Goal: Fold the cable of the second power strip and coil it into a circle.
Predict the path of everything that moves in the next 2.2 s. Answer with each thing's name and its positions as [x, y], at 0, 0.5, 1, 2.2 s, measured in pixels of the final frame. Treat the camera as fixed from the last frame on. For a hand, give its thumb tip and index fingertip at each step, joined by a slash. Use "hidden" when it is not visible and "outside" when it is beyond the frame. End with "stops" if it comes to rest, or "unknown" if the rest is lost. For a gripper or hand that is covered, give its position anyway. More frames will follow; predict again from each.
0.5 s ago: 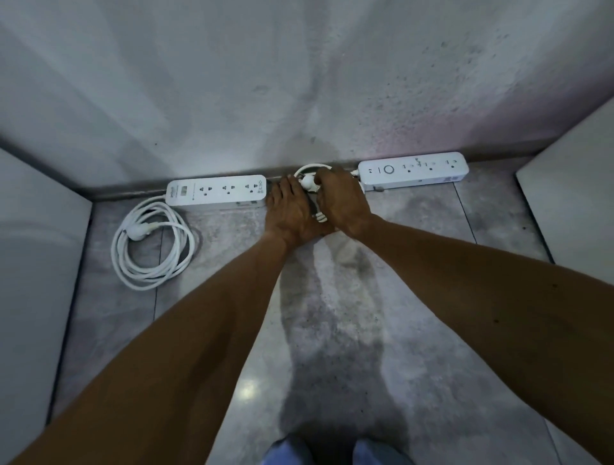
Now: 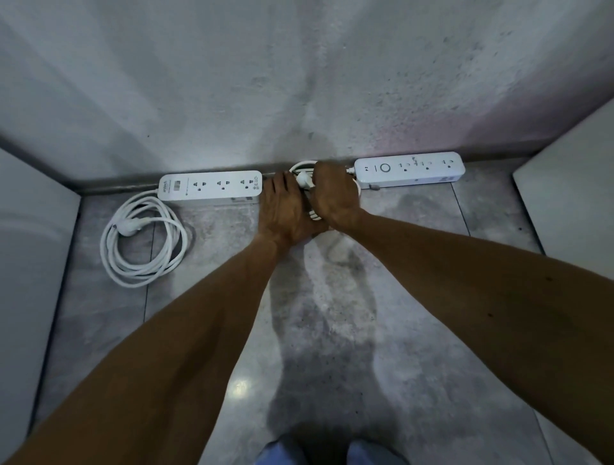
left hand: [330, 218]/[293, 183] [333, 221]/[290, 183] [336, 223]/[294, 178] [336, 221]/[302, 173]
right hand: [312, 178]/[316, 176] [318, 183]/[320, 176] [314, 177]/[310, 173] [327, 206]/[326, 188]

